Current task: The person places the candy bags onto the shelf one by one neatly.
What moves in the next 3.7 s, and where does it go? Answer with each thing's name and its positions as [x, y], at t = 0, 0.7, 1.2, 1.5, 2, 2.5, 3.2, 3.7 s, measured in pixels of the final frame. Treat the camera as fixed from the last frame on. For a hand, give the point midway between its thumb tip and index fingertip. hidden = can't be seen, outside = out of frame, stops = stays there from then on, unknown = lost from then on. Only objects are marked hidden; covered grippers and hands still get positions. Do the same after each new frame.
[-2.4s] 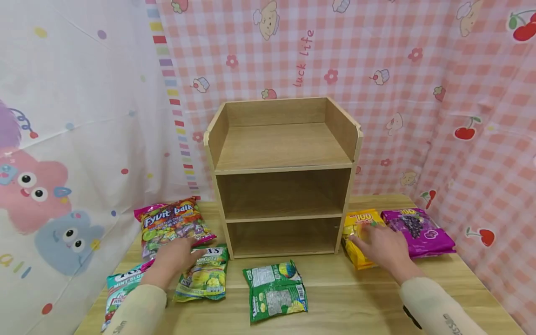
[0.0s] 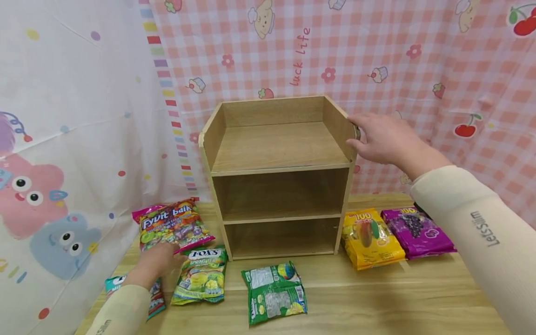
left hand: [186, 250] [189, 251] [188, 252] [188, 251] [187, 251] [171, 244] [151, 244] [154, 242]

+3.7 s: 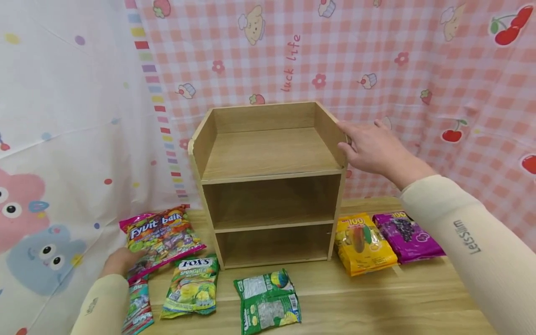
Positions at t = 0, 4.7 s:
pink Fruit Balls candy bag: [160, 241] [247, 141]
left hand: [142, 251] [216, 106]

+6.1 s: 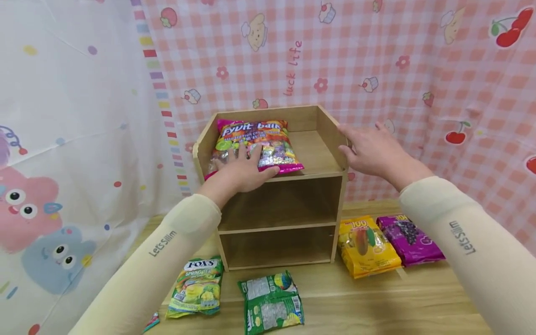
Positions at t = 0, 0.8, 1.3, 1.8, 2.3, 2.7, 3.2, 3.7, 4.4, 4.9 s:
left hand: [267, 156] [274, 149] [273, 147] [270, 157] [265, 155] [255, 145] [216, 135] [207, 142] stops

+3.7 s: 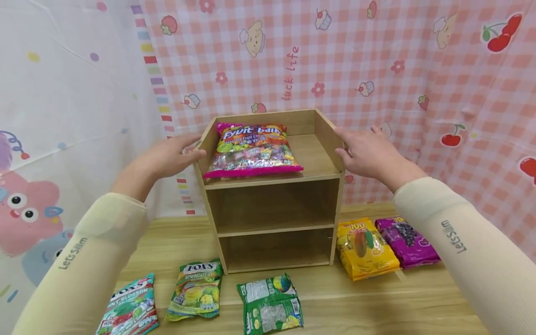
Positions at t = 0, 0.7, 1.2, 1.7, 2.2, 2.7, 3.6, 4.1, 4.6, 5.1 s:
right hand: [331, 141] [331, 142] [331, 141] [331, 140] [333, 140] [336, 142] [378, 186] [359, 223] [344, 243] [325, 255]

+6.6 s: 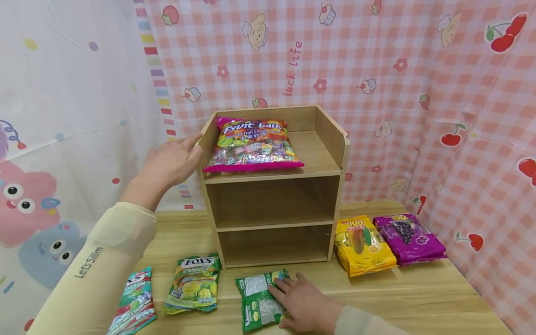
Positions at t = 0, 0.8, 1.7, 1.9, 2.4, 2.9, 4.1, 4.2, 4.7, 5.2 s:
green Fox's candy bag: [266, 300] [280, 284] [286, 297] [285, 297] [286, 294] [281, 279] [295, 152] [299, 142] [307, 148] [305, 144]
right hand: [271, 300] [284, 284] [298, 284] [298, 285] [294, 275] [291, 260] [308, 142] [312, 133] [305, 123] [290, 149]

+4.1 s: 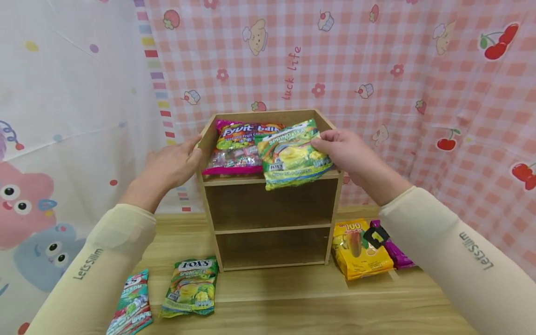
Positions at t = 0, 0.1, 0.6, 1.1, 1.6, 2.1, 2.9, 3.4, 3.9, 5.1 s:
green Fox's candy bag: [294, 154] [298, 144] [305, 150] [304, 146] stops
left hand: [203, 140] [203, 140] [203, 140] [203, 140] [202, 140] [203, 140] [203, 141] [202, 156] [205, 198] [214, 221]
right hand: [307, 145] [311, 136] [304, 127] [289, 152] [294, 150] [294, 155] [296, 156] stops

